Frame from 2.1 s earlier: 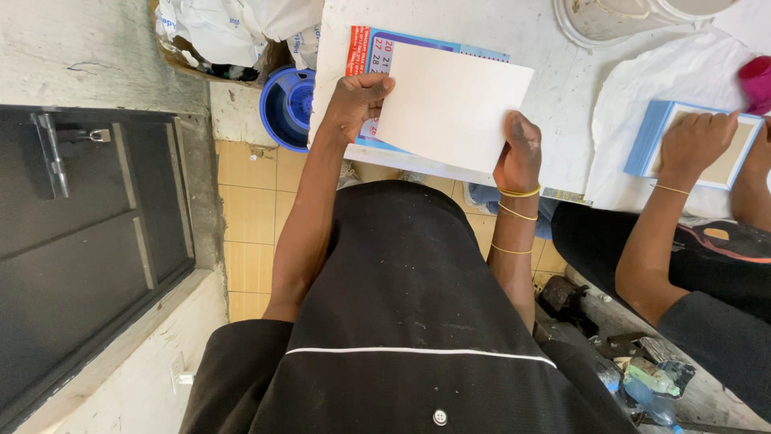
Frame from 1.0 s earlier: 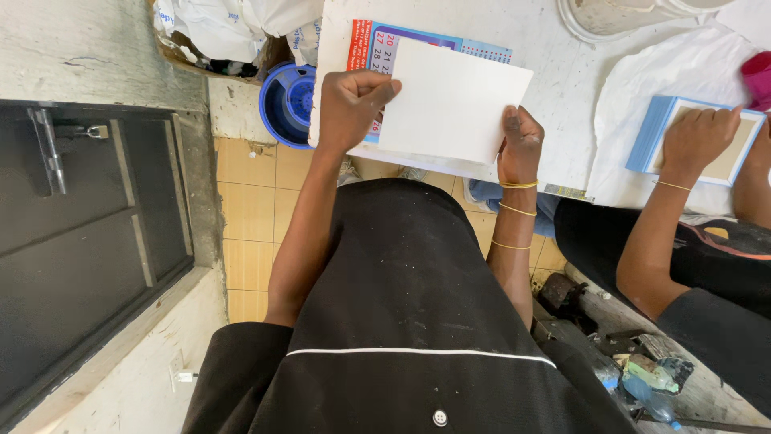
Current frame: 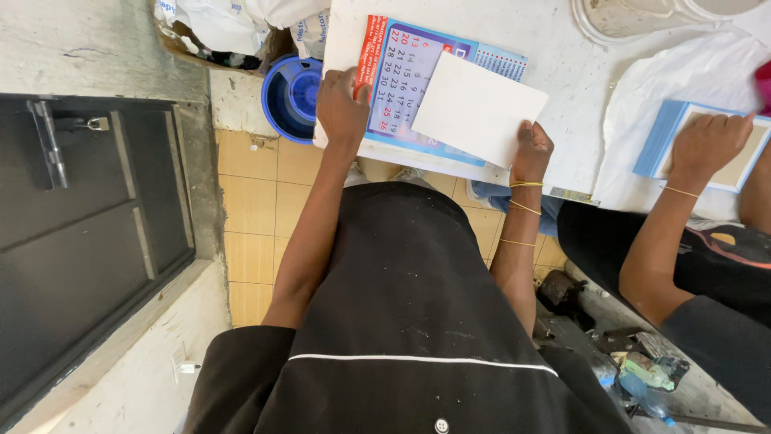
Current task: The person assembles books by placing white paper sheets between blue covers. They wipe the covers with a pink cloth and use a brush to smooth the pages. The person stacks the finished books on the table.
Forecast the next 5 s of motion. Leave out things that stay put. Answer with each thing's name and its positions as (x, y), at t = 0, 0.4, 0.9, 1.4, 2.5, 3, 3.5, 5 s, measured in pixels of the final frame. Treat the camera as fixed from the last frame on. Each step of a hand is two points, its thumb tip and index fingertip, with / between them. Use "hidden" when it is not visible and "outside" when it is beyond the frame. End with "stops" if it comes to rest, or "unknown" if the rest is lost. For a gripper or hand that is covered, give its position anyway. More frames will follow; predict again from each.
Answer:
white paper sheet: (478, 108) (462, 97) (462, 91) stops
wide wooden-handled brush: hidden hidden hidden hidden hidden hidden outside (435, 38)
left hand: (363, 86)/(357, 73) (380, 85)/(372, 81) (379, 87)/(370, 72) (418, 91)/(419, 78) (411, 99)/(417, 102) (409, 99)/(418, 96) (407, 98)/(421, 87) (408, 106)/(418, 108)
right hand: (524, 120)/(519, 135) (509, 104)/(511, 125) (511, 90)/(514, 112) stops

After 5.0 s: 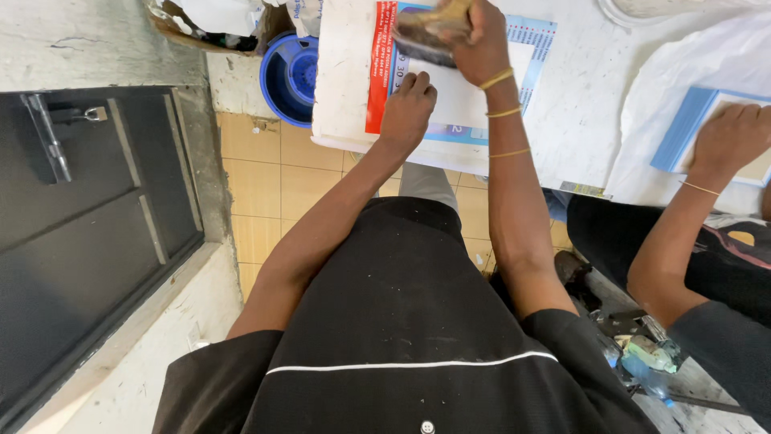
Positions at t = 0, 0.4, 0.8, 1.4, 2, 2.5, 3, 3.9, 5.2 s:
white paper sheet: (467, 84) (467, 84) (467, 84) (467, 74) (470, 71) (470, 71) (470, 71) (470, 79) (482, 102)
wide wooden-handled brush: (441, 27) (543, 44) (487, 166) (505, 132) (591, 149) hidden hidden hidden hidden
left hand: (413, 98)/(422, 100) (408, 98)/(419, 102) (405, 97)/(418, 99) (418, 57)/(419, 63) (418, 105)/(394, 61) (419, 115)/(398, 73) (410, 102)/(398, 78) (427, 72)/(416, 74) (442, 99)/(437, 72)
right hand: (448, 19)/(466, 25) (529, 45)/(551, 37) (502, 173)/(484, 157) (502, 159)/(494, 126) (579, 147)/(603, 138) unknown

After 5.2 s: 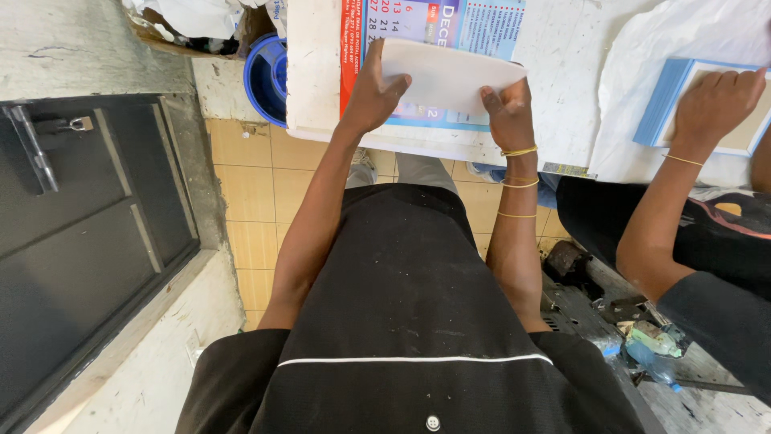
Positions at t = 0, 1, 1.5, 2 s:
white paper sheet: (448, 77) (433, 65) stops
left hand: (407, 76)/(400, 50) (379, 75)/(372, 50) (380, 77)/(376, 51) (377, 79)/(369, 50)
right hand: (484, 85)/(496, 70) (470, 65)/(476, 44) (481, 65)/(493, 53) (486, 64)/(488, 52)

